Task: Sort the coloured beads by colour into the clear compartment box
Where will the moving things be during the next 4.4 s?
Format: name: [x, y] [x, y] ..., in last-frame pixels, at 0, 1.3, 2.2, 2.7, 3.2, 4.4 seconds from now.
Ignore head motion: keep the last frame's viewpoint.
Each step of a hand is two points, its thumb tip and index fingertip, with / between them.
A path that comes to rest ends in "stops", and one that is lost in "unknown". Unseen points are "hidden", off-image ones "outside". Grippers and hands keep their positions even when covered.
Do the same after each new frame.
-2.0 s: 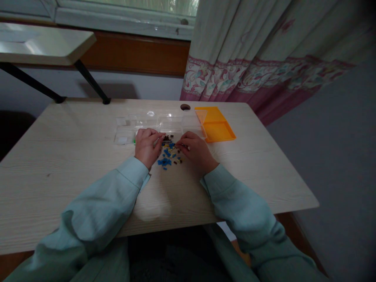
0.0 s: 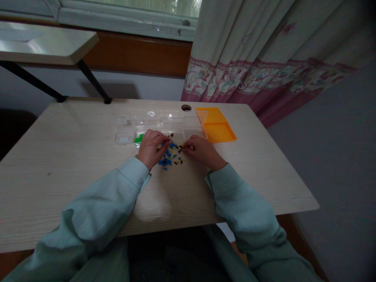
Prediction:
dark brown bead: [182, 148] [181, 140] [179, 141] [180, 141] [177, 143] [172, 142]
left hand: [171, 142]/[171, 141] [169, 141]/[169, 140] [163, 136]/[164, 132] [162, 136]/[165, 131] [173, 147]/[175, 140] [172, 145]/[173, 142]
right hand: [185, 149]/[184, 149] [183, 141]/[182, 142] [182, 143]/[178, 141] [182, 143]/[181, 141] [180, 145]/[179, 145] [179, 152]/[177, 152]

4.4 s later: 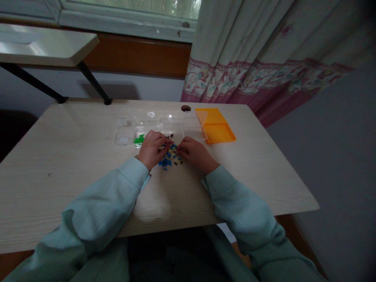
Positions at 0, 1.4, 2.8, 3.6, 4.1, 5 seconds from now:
dark brown bead: hidden [179, 151] [182, 153] [175, 145] [175, 147] [166, 139]
left hand: [171, 145]/[173, 143] [169, 141]/[167, 140] [163, 138]/[165, 135] [173, 149]/[174, 144] [174, 149]/[173, 145] [167, 139]/[164, 141]
right hand: [179, 152]/[177, 152] [182, 151]/[179, 150] [185, 152]/[184, 152] [175, 145]/[175, 147] [175, 145]/[174, 150] [182, 144]/[183, 146]

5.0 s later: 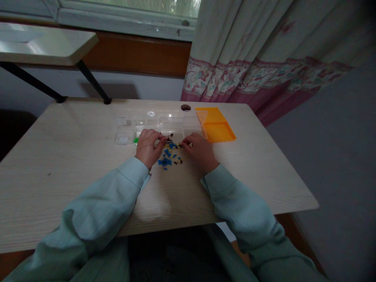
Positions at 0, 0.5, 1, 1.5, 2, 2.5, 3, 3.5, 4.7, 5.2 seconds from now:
dark brown bead: [180, 145] [179, 146] [179, 146] [180, 146] [181, 144] [178, 141] [174, 143] [175, 145] [165, 139] hidden
left hand: [167, 138]/[164, 141] [167, 138]/[163, 140] [166, 138]/[164, 138] [166, 138]/[164, 136] [163, 138]/[165, 135] [167, 140]/[170, 137] [175, 151]/[174, 144] [174, 147]/[172, 146] [165, 138]/[163, 145] [163, 137]/[164, 134]
right hand: [182, 143]/[183, 145] [183, 147]/[180, 145] [184, 147]/[181, 146] [183, 146]/[182, 146] [183, 145]/[183, 145] [181, 141]/[178, 141] [175, 143]/[178, 149] [178, 142]/[177, 149] [182, 147]/[182, 148] [182, 144]/[182, 145]

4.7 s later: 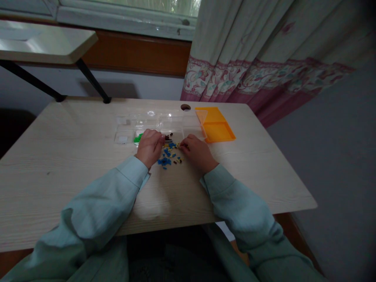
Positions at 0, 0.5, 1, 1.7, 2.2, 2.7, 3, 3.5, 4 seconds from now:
dark brown bead: [180, 161] [180, 161] [180, 161] [180, 161] [181, 161] [177, 153] [176, 149] [177, 148] [178, 144]
dark brown bead: [180, 147] [180, 144] [176, 142] [175, 145] [165, 137] hidden hidden hidden hidden
left hand: [164, 138]/[163, 145] [163, 136]/[164, 133] [173, 148]/[175, 141] [173, 147]/[171, 145] [165, 138]/[162, 147] [166, 138]/[162, 147] [166, 138]/[163, 147] [165, 138]/[163, 146] [161, 136]/[164, 132]
right hand: [182, 147]/[182, 147] [181, 144]/[181, 145] [176, 143]/[176, 145] [176, 144]/[175, 149] [183, 161]/[180, 159] [181, 154]/[180, 153] [179, 151]/[178, 149] [181, 148]/[178, 148] [181, 145]/[178, 143]

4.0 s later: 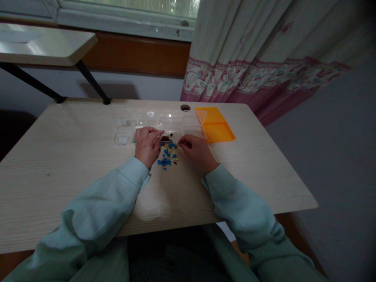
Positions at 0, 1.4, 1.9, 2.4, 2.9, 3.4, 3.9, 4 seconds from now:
left hand: [162, 137]/[164, 132] [174, 148]/[172, 143] [171, 144]/[169, 144] [166, 139]/[165, 138] stops
right hand: [181, 145]/[178, 143] [174, 143]/[176, 149] [178, 141]/[176, 145] [173, 149]/[171, 148] [174, 149]/[171, 148] [174, 151]/[173, 148] stops

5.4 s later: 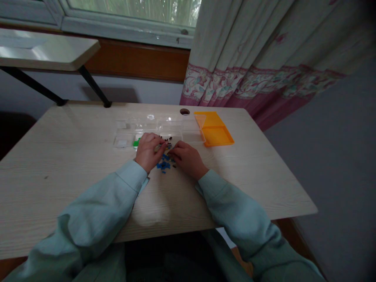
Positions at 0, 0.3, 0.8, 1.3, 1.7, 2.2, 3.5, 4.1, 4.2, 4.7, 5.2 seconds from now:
dark brown bead: [169, 154] [174, 146] [172, 145] [166, 141] hidden hidden hidden hidden hidden hidden hidden
left hand: [167, 144]/[166, 144] [167, 144]/[168, 143] [170, 147]/[173, 144] [165, 142]/[164, 143] [163, 141]/[164, 138] [162, 141]/[164, 137] [163, 141]/[166, 138] [163, 141]/[166, 138] [163, 142]/[166, 138] [168, 147]/[171, 142] [173, 152]/[172, 148]
right hand: [171, 155]/[169, 154] [174, 146]/[173, 146] [174, 146]/[172, 147] [182, 143]/[178, 139] [182, 151]/[178, 151] [181, 151]/[180, 152] [183, 155]/[181, 155] [187, 153]/[185, 152] [187, 153]/[185, 153] [184, 147]/[182, 148] [175, 150]/[174, 152]

